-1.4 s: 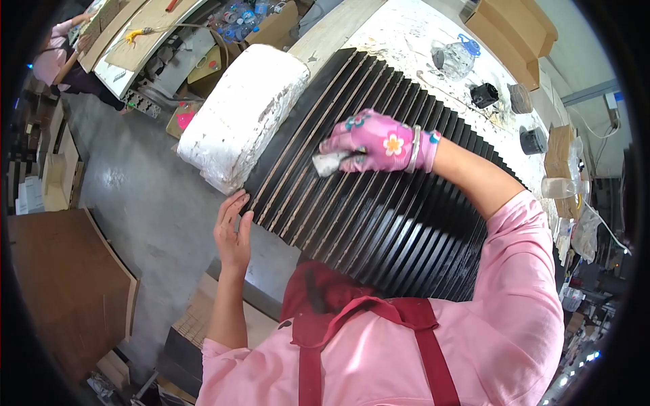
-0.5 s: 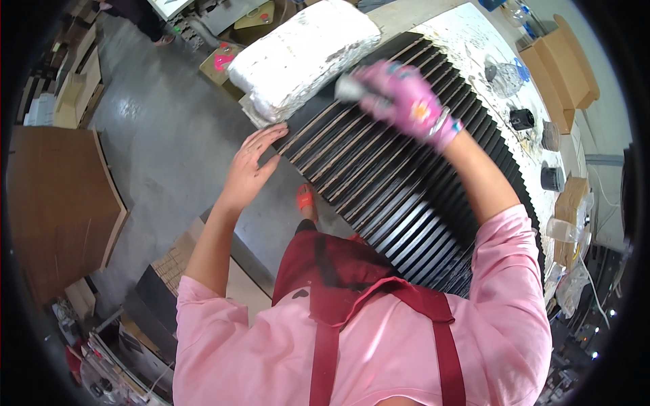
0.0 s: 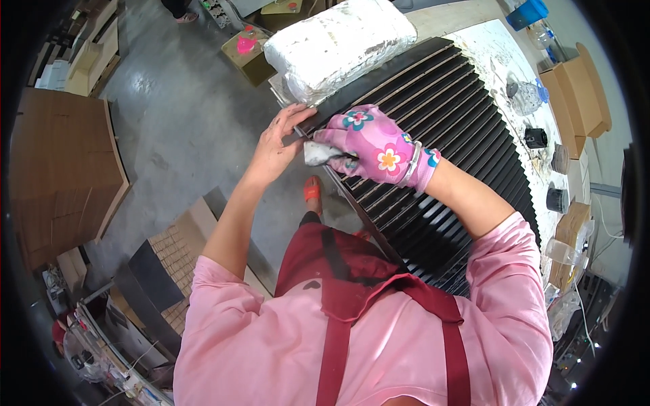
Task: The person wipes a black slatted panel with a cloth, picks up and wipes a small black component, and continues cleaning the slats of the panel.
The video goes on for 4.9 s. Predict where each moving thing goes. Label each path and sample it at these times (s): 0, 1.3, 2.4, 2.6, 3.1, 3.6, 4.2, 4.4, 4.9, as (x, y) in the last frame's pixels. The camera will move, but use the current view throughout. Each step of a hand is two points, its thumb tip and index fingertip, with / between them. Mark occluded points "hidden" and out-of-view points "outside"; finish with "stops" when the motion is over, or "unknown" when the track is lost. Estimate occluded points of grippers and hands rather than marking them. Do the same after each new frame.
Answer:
small grey-black sanding sponge: (320, 153) (412, 74) (454, 81) (387, 131) (535, 300) (499, 334) (385, 79) (379, 83) (377, 85)
crumpled stained white cloth: hidden hidden hidden (521, 282) (521, 282) (521, 282) (478, 93) (470, 93) (478, 86)
left hand: (303, 141)/(304, 107) (308, 139)/(318, 113) (291, 141)/(308, 113) (286, 139)/(306, 110) (482, 207)/(495, 199) (519, 267)/(530, 262) (479, 83)/(491, 69) (461, 91)/(487, 82) (471, 80)/(485, 68)
right hand: (333, 159)/(321, 134) (419, 85)/(420, 64) (454, 90)/(454, 75) (410, 125)/(414, 125) (532, 313)/(536, 301) (496, 345)/(502, 331) (391, 92)/(389, 74) (382, 92)/(382, 76) (379, 94)/(380, 77)

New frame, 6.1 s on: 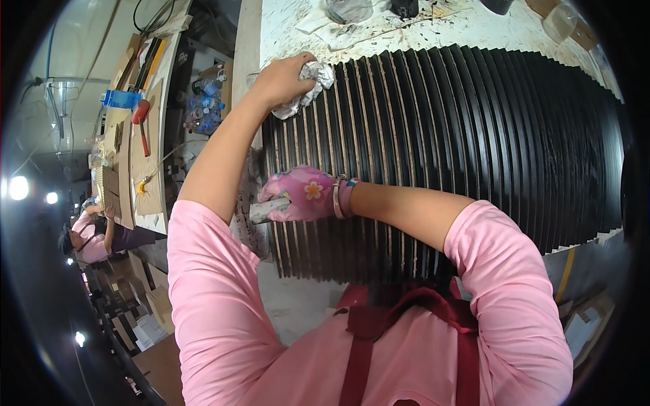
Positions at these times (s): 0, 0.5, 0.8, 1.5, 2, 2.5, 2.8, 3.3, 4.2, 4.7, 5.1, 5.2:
small grey-black sanding sponge: (267, 210) (265, 218) (263, 170) (328, 99) (308, 61) (331, 154) (309, 74) (325, 205) (320, 170) (325, 56) (335, 64) (351, 99)
crumpled stained white cloth: (308, 86) (251, 61) (188, 103) (280, 292) (299, 301) (309, 296) (315, 289) (313, 286) (316, 284) (319, 285) (344, 288) (349, 291)
left hand: (312, 82)/(313, 59) (249, 45)/(236, 36) (170, 87)/(168, 77) (271, 284)/(261, 276) (290, 300)/(282, 293) (306, 296)/(293, 286) (314, 289)/(296, 277) (313, 286)/(284, 272) (311, 283)/(282, 274) (309, 277)/(280, 270) (335, 285)/(309, 274) (343, 288)/(319, 277)
right hand: (272, 218)/(264, 199) (272, 222)/(262, 202) (269, 178)/(270, 157) (339, 95)/(320, 86) (315, 61)/(307, 48) (340, 155)/(325, 145) (318, 78)/(310, 63) (331, 206)/(317, 192) (335, 171)/(314, 158) (332, 65)/(325, 56) (349, 74)/(336, 62) (361, 105)/(350, 97)

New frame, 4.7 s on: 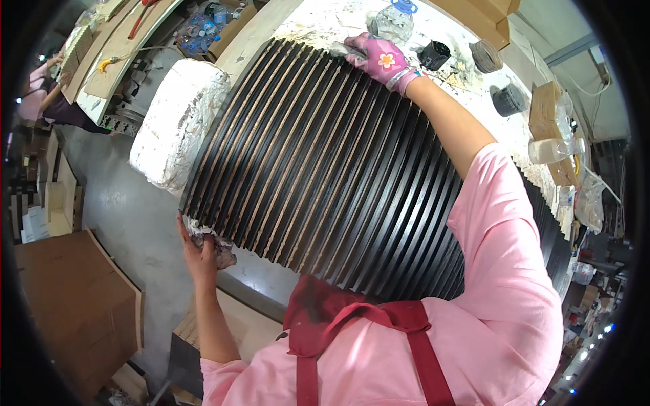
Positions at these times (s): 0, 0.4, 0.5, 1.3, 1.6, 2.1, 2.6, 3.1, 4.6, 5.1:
small grey-black sanding sponge: (342, 50) (347, 60) (341, 94) (376, 71) (352, 48) (365, 58) (350, 64) (318, 132) (258, 246) (351, 283)
crumpled stained white cloth: (213, 245) (234, 260) (238, 265) (254, 266) (258, 263) (257, 266) (259, 259) (262, 258) (266, 253) (266, 258)
left hand: (207, 233)/(182, 213) (227, 253)/(207, 231) (234, 260)/(214, 238) (252, 257)/(223, 236) (253, 255)/(224, 235) (251, 254)/(221, 235) (254, 250)/(225, 230) (259, 248)/(227, 234) (264, 243)/(233, 227) (261, 249)/(233, 235)
right hand: (343, 60)/(341, 51) (352, 74)/(348, 60) (346, 102)/(341, 91) (394, 65)/(374, 66) (357, 55)/(354, 42) (371, 62)/(362, 49) (361, 66)/(352, 54) (336, 131)/(320, 123) (281, 247)/(261, 238) (356, 268)/(333, 260)

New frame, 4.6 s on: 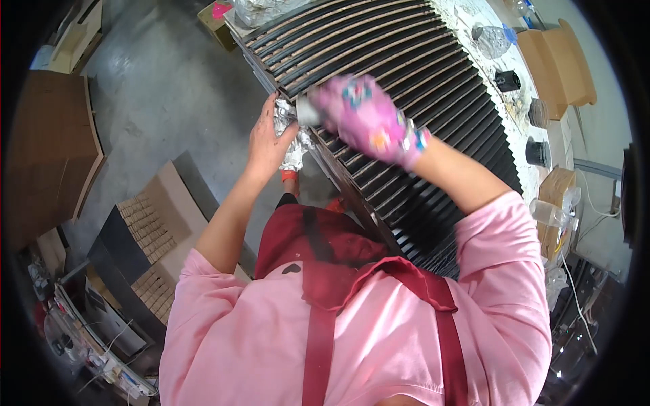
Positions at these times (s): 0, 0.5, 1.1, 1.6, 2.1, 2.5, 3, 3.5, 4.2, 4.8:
small grey-black sanding sponge: (309, 110) (374, 199) (406, 96) (386, 107) (439, 109) (442, 99) (450, 146) (468, 129) (452, 166) (505, 123)
crumpled stained white cloth: (290, 135) (286, 141) (269, 160) (351, 52) (351, 58) (348, 55) (346, 58) (347, 56) (384, 69) (393, 66)
left hand: (296, 124)/(273, 93) (290, 128)/(267, 102) (264, 145)/(246, 117) (368, 46)/(368, 25) (364, 54)/(369, 35) (359, 54)/(365, 35) (359, 52)/(363, 33) (359, 45)/(364, 27) (392, 74)/(402, 54) (401, 73)/(410, 54)
right hand: (332, 124)/(320, 102) (387, 186)/(372, 165) (412, 109)/(413, 86) (399, 117)/(399, 107) (449, 120)/(447, 111) (451, 116)/(450, 99) (462, 145)/(458, 129) (472, 135)/(474, 120) (462, 167)/(462, 161) (503, 132)/(505, 121)

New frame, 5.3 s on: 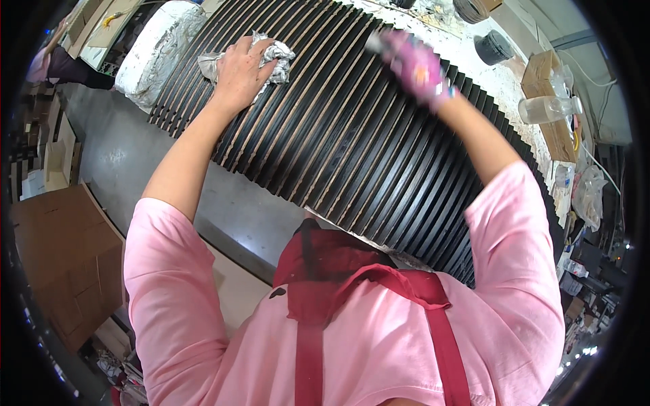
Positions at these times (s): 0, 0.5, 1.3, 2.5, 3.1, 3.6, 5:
small grey-black sanding sponge: (377, 43) (321, 191) (303, 225) (301, 192) (398, 131) (318, 137) (503, 105)
crumpled stained white cloth: (259, 62) (260, 61) (261, 61) (284, 61) (282, 61) (310, 39) (306, 43)
left hand: (272, 63)/(269, 41) (273, 61)/(270, 38) (277, 59)/(274, 37) (303, 59)/(297, 39) (301, 61)/(296, 37) (324, 35)/(322, 17) (319, 43)/(318, 24)
right hand: (389, 58)/(381, 38) (338, 186)/(329, 180) (323, 222)/(311, 213) (320, 199)/(309, 178) (399, 151)/(397, 136) (346, 146)/(344, 133) (494, 107)/(496, 105)

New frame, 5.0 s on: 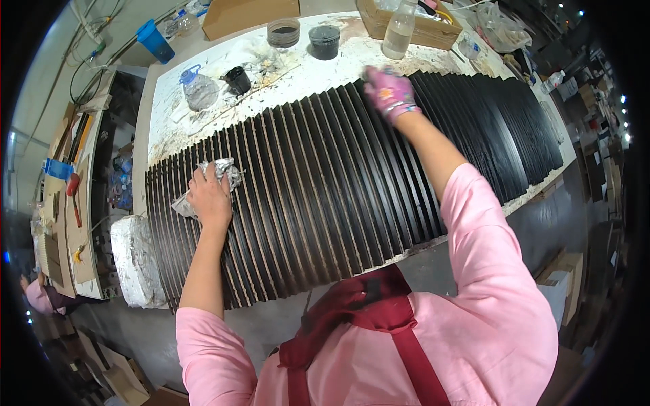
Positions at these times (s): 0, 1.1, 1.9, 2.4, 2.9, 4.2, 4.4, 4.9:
small grey-black sanding sponge: (368, 74) (349, 128) (348, 100) (335, 123) (368, 241) (395, 270) (394, 267) (314, 115)
crumpled stained white cloth: (216, 185) (194, 245) (355, 382) (259, 277) (251, 220) (251, 219) (249, 218) (338, 205)
left hand: (223, 177)/(210, 165) (182, 256)/(164, 253) (345, 388)/(344, 388) (249, 296)/(229, 290) (256, 216)/(234, 210) (253, 217)/(232, 210) (253, 215)/(233, 208) (345, 203)/(326, 190)
right hand: (363, 84)/(365, 80) (374, 130)/(348, 124) (360, 98)/(341, 92) (348, 132)/(330, 118) (375, 226)/(359, 225) (391, 247)/(379, 253) (393, 249)/(387, 251) (321, 113)/(307, 101)

